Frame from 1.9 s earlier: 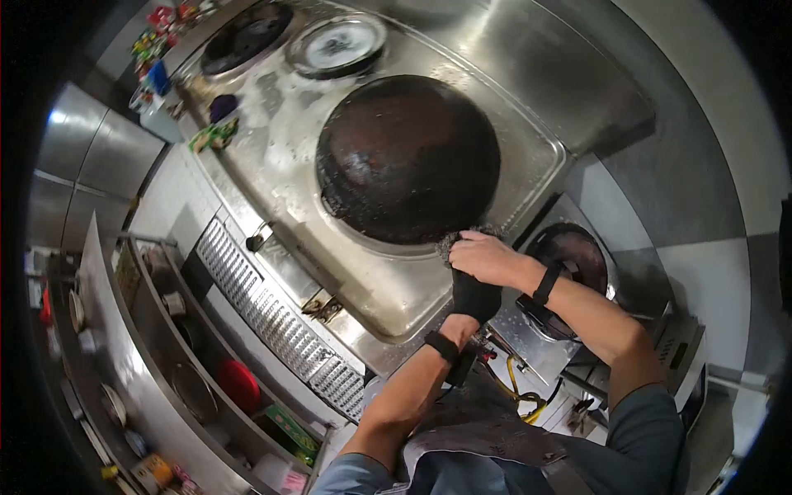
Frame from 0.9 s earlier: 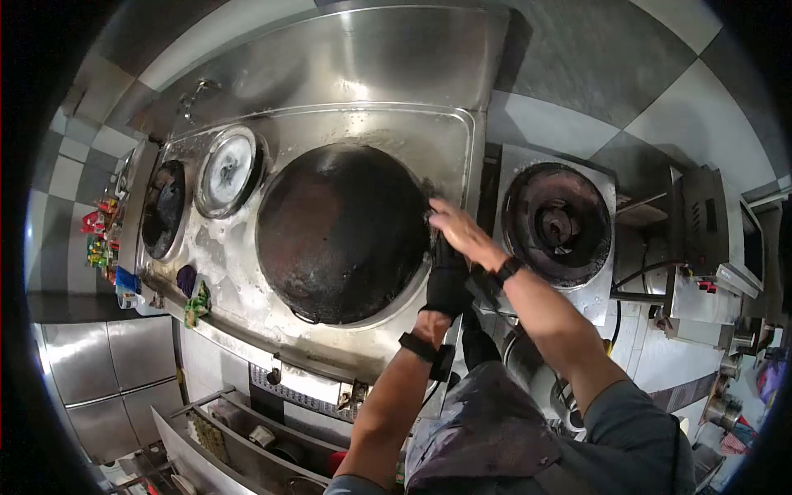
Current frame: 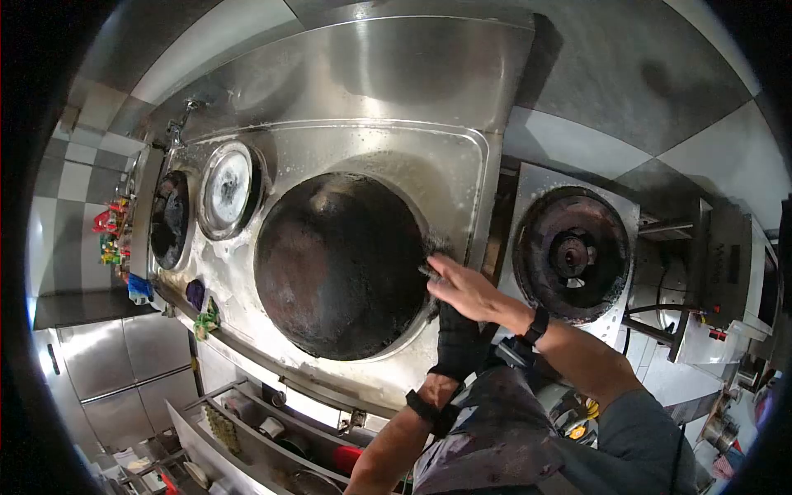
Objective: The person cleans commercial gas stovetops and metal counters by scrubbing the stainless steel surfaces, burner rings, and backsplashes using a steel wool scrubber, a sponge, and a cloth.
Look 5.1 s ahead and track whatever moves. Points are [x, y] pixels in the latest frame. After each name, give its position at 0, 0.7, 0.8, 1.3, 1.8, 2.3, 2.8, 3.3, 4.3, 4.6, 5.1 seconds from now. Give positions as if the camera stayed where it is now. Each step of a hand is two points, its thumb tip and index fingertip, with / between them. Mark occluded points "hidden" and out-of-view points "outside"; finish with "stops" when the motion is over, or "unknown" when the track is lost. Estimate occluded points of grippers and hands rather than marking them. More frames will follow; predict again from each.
steel wool scrubber: [436, 260] [425, 203] [424, 205] [348, 156] [428, 217] [413, 356] [340, 385] [398, 394] [273, 350] [258, 340] [242, 335]
left hand: [489, 323]/[470, 290] [488, 236]/[475, 214] [483, 243]/[469, 218] [445, 178]/[436, 169] [495, 264]/[471, 239] [452, 403]/[444, 380] [403, 422]/[389, 398] [434, 439]/[411, 418] [311, 385]/[304, 360] [270, 378]/[272, 361] [219, 342]/[215, 334]
right hand: [433, 284]/[436, 258] [426, 201]/[422, 205] [425, 207]/[422, 208] [342, 153]/[362, 158] [456, 228]/[427, 215] [422, 374]/[417, 361] [353, 396]/[348, 391] [410, 408]/[407, 401] [280, 355]/[283, 351] [263, 344]/[267, 341] [248, 340]/[250, 336]

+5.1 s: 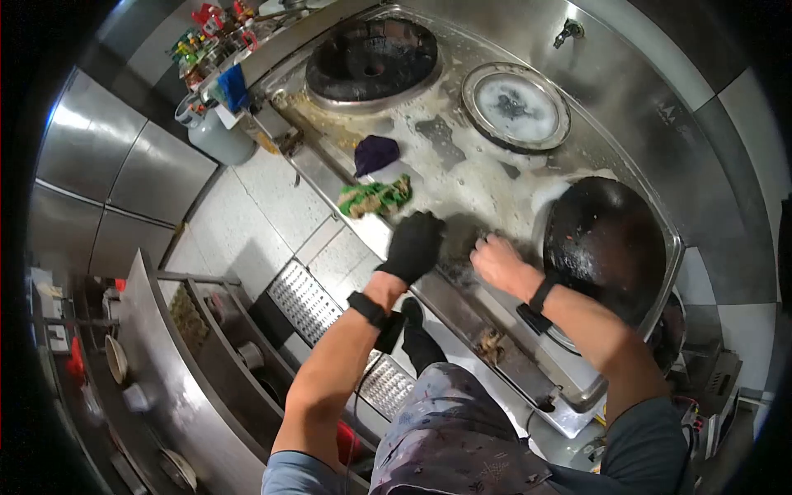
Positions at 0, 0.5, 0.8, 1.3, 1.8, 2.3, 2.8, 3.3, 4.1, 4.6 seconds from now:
steel wool scrubber: [467, 252] [437, 221] [419, 195] [414, 180] [427, 160] [527, 328] [531, 200] [544, 180] [565, 170] [569, 162]
green patterned cloth: [375, 198] [391, 176] [400, 124] [437, 83] [442, 82] [424, 101] stops
purple cloth: [375, 153] [384, 144] [399, 102] [429, 63] stops
left hand: [440, 241]/[440, 227] [382, 147]/[395, 144] [385, 111]/[390, 101] [383, 89]/[387, 90] [429, 73]/[448, 59] [457, 222]/[489, 206] [492, 240]/[516, 212] [544, 220]/[548, 206] [547, 185]/[556, 179] [550, 190]/[558, 183]
right hand: [482, 265]/[484, 262] [444, 232]/[446, 228] [426, 205]/[431, 200] [416, 197]/[421, 190] [429, 172]/[430, 158] [531, 332]/[531, 336] [522, 217]/[527, 211] [541, 196]/[543, 198] [569, 166]/[571, 170] [570, 160]/[574, 166]

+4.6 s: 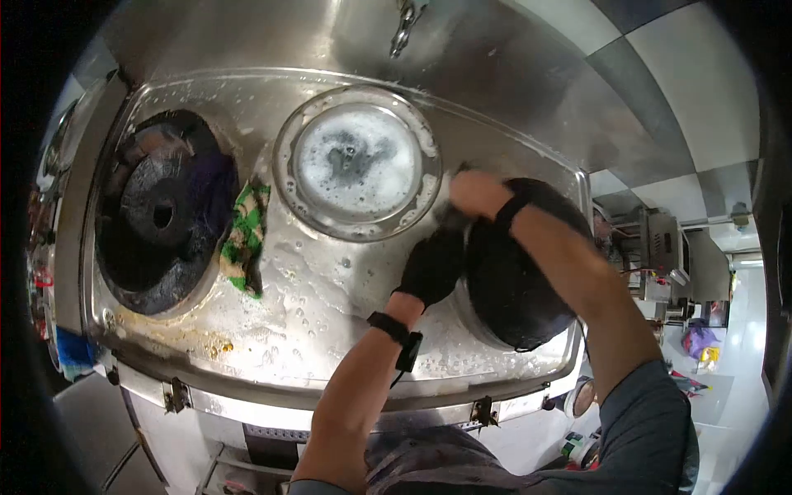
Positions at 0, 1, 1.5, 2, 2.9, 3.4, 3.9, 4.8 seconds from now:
steel wool scrubber: [455, 198] [447, 221] [446, 257] [505, 379] [533, 365] [374, 375] [160, 354] [331, 341]
left hand: [457, 258]/[458, 239] [429, 346]/[442, 304] [383, 347]/[378, 296] unknown
right hand: [458, 197]/[463, 198] [438, 241]/[443, 229] [431, 292]/[436, 274] [510, 391]/[507, 376] [535, 369]/[529, 362] [385, 396]/[385, 390] [168, 365]/[168, 353] [342, 350]/[335, 338]

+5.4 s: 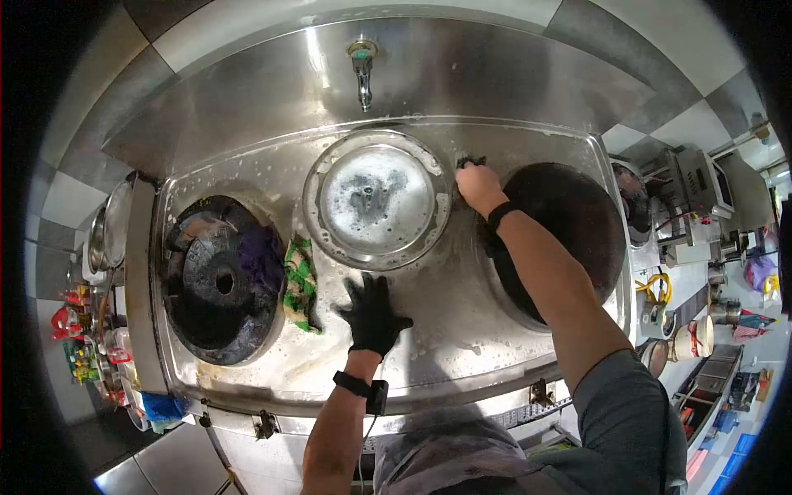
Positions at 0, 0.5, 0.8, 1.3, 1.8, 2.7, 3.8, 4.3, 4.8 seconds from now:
steel wool scrubber: [470, 168] [401, 287] [442, 270] [433, 270] [444, 145] [440, 134] [476, 142] [412, 300] [291, 231]
green patterned cloth: [298, 283] [298, 283] [298, 283] [298, 283] [298, 283] [298, 283] [298, 283] [293, 292] [318, 330]
left hand: [413, 321]/[379, 277] [397, 325]/[375, 282] [384, 334]/[360, 292] [384, 335]/[356, 285] [400, 319]/[359, 267] [402, 318]/[359, 262] [414, 299]/[363, 259] [311, 275]/[302, 257] [325, 334]/[322, 316]
right hand: [465, 181]/[466, 181] [403, 308]/[400, 293] [434, 288]/[433, 278] [436, 282]/[433, 272] [445, 158]/[439, 156] [446, 133]/[436, 131] [473, 146]/[478, 149] [416, 308]/[418, 301] [296, 248]/[297, 238]

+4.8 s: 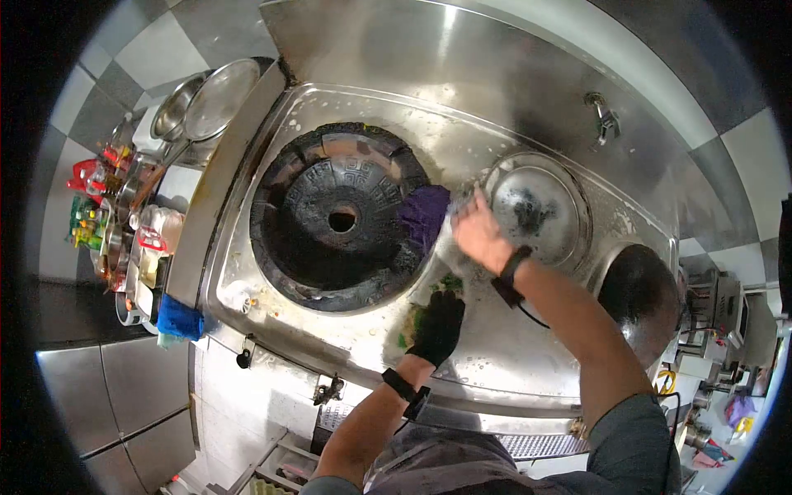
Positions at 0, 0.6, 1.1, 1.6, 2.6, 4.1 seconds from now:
steel wool scrubber: [464, 208] [459, 218] [471, 204] [463, 199] [427, 137] [424, 100]
green patterned cloth: [429, 309] [444, 310] [472, 289] [464, 304] stops
purple cloth: [424, 213] [424, 213] [424, 213] [424, 204] [456, 270] [456, 270]
left hand: [450, 316]/[455, 299] [435, 339]/[440, 316] [466, 308]/[483, 289] [430, 239]/[444, 210] [438, 231]/[444, 214] [361, 131]/[358, 121]
right hand: [465, 226]/[465, 216] [455, 240]/[453, 229] [470, 221]/[471, 212] [461, 227]/[459, 221] [432, 151]/[428, 152] [420, 115]/[425, 117]

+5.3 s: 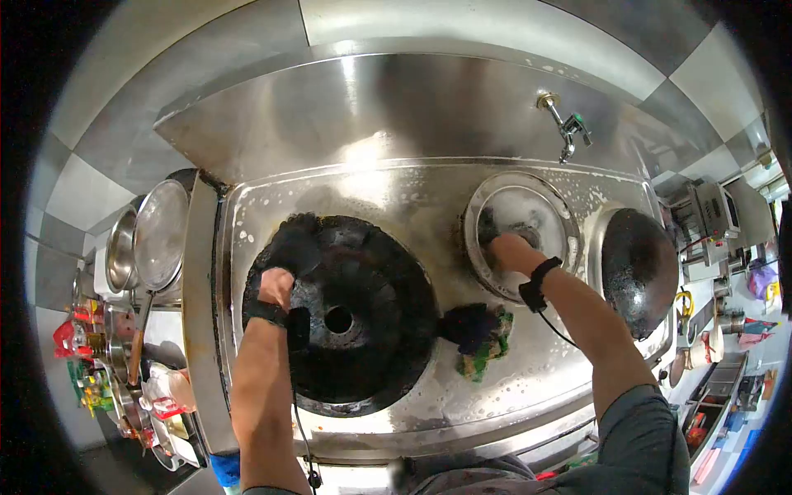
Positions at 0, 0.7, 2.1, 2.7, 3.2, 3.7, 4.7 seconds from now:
steel wool scrubber: [493, 238] [401, 198] [287, 188] [223, 167] [239, 156] [227, 160] [250, 150]
left hand: [287, 280]/[289, 282] [299, 225]/[291, 216] [239, 293]/[243, 294] [243, 294]/[243, 294] [245, 292]/[247, 294] [245, 292]/[248, 295] [257, 300]/[260, 302]
right hand: [498, 253]/[499, 251] [413, 204]/[408, 190] [294, 191]/[297, 189] [233, 175]/[230, 169] [249, 166]/[249, 161] [238, 169]/[225, 164] [254, 153]/[253, 152]

